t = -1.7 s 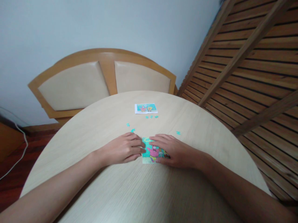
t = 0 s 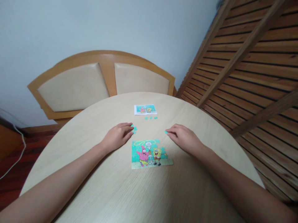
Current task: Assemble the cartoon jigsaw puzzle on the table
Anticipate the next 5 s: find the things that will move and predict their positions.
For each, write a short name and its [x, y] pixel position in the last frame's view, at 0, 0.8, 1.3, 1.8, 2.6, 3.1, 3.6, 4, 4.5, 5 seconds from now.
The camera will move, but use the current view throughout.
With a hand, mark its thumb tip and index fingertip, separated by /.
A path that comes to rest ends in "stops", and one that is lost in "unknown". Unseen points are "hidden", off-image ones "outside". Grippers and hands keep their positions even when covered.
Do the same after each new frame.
small turquoise puzzle piece: [151, 118] [152, 120] [158, 136] [163, 139] [163, 141] [159, 143] [156, 144] stops
left hand: [133, 132]/[134, 130] [146, 170]/[158, 154] [145, 172]/[157, 153] [146, 176]/[157, 153] [145, 170]/[158, 155] [145, 171]/[158, 155] [145, 170]/[157, 155] [145, 170]/[158, 155] [153, 173]/[158, 155] [150, 171]/[158, 155]
right hand: [168, 133]/[166, 132] [156, 127]/[150, 123] [163, 139]/[157, 137] [163, 142]/[162, 138] [163, 145]/[163, 141] [159, 142]/[158, 143] [157, 144]/[156, 146] [159, 144]/[156, 142] [158, 147]/[155, 144] [165, 131]/[161, 127]

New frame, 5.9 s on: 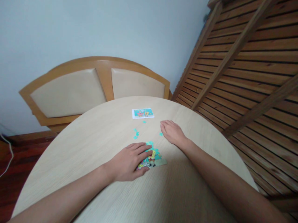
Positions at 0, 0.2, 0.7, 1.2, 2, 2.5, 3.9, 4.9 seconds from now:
small turquoise puzzle piece: [161, 124] [161, 130] [161, 149] [162, 149] [158, 152] [158, 152] [159, 153] hidden
left hand: [147, 169]/[155, 155] [146, 169]/[154, 154] [143, 168]/[152, 153] stops
right hand: [162, 125]/[160, 125] [168, 130]/[168, 134] [165, 148]/[160, 153] [165, 151]/[160, 147] [161, 151]/[157, 154] [160, 152]/[157, 153] [162, 136]/[160, 134] [162, 141]/[161, 139]

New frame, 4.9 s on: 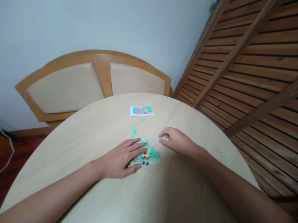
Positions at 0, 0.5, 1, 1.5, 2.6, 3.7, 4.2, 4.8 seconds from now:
cartoon jigsaw puzzle: [140, 153] [140, 153] [140, 153] [140, 153] [140, 153] [140, 153] [137, 160] [139, 159]
small turquoise puzzle piece: [133, 128] [133, 128] [133, 128] [133, 128] [133, 128] [133, 128] [137, 131] [141, 131]
small turquoise puzzle piece: [160, 138] [156, 143] [154, 147] [153, 148] [154, 148] hidden hidden hidden
small turquoise puzzle piece: [135, 131] [135, 131] [135, 131] [135, 131] [135, 131] [135, 131] [139, 134] [153, 135]
left hand: [139, 167]/[150, 152] [139, 167]/[149, 152] [139, 167]/[149, 151] [139, 167]/[150, 152] [138, 167]/[150, 151] [129, 137]/[130, 137] [136, 143]/[140, 133] [139, 154]/[145, 144]
right hand: [160, 140]/[159, 138] [156, 143]/[154, 143] [153, 147]/[154, 147] [153, 148]/[154, 149] [155, 149]/[155, 150] [151, 150]/[144, 143] [148, 152]/[143, 144] [153, 138]/[148, 133]

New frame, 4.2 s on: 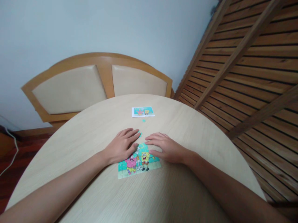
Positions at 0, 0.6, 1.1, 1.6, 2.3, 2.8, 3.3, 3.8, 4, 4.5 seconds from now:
small turquoise puzzle piece: [138, 131] [142, 132] [142, 132] [149, 136] [150, 141] [149, 145] [147, 145] [147, 145] [147, 145] hidden
small turquoise puzzle piece: [144, 121] [144, 121] [144, 121] [144, 121] [144, 121] [144, 121] [144, 121] [144, 121] [144, 121] [151, 133]
small turquoise puzzle piece: [140, 135] [154, 136] hidden hidden [153, 144] [152, 145] stops
left hand: [137, 144]/[142, 134] [140, 154]/[146, 144] [142, 167]/[149, 161] [142, 166]/[150, 160] [140, 171]/[152, 159] [141, 170]/[152, 159] [141, 170]/[152, 159] [141, 171]/[150, 159] [141, 171]/[150, 159] [139, 168]/[149, 157]
right hand: [149, 153]/[144, 145] [154, 139]/[149, 134] [152, 143]/[142, 134] [153, 142]/[148, 140] [154, 146]/[150, 140] [151, 148]/[151, 148] [152, 149]/[148, 142] [151, 132]/[148, 125] [146, 128]/[143, 121] [153, 137]/[150, 136]

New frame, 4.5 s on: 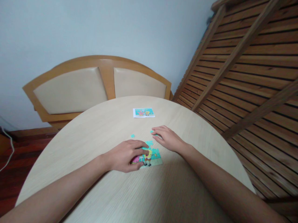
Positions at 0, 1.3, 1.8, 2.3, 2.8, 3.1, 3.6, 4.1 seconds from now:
small turquoise puzzle piece: [152, 132] [162, 139] stops
right hand: [153, 136]/[151, 135] [155, 141]/[155, 141] [152, 146]/[152, 146] [152, 146]/[152, 146] [151, 146]/[151, 148] [153, 146]/[151, 148] [166, 137]/[163, 137] [162, 141]/[162, 138]

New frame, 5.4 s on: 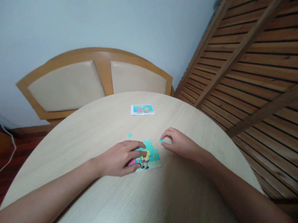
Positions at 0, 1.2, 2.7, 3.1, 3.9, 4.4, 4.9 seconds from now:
small turquoise puzzle piece: [161, 141] [153, 144] [153, 144] hidden hidden hidden hidden
small turquoise puzzle piece: [129, 135] [129, 135] [129, 135] [130, 135] [133, 136] [143, 147] [155, 137]
left hand: [138, 165]/[149, 156] [139, 165]/[149, 156] [139, 163]/[148, 155] [131, 137]/[132, 133] [133, 137]/[135, 133] [144, 151]/[144, 139] [146, 163]/[148, 157]
right hand: [163, 142]/[161, 140] [154, 145]/[152, 144] [154, 145]/[152, 145] [155, 145]/[153, 145] [154, 144]/[152, 144] [145, 151]/[145, 148] [157, 137]/[152, 136]

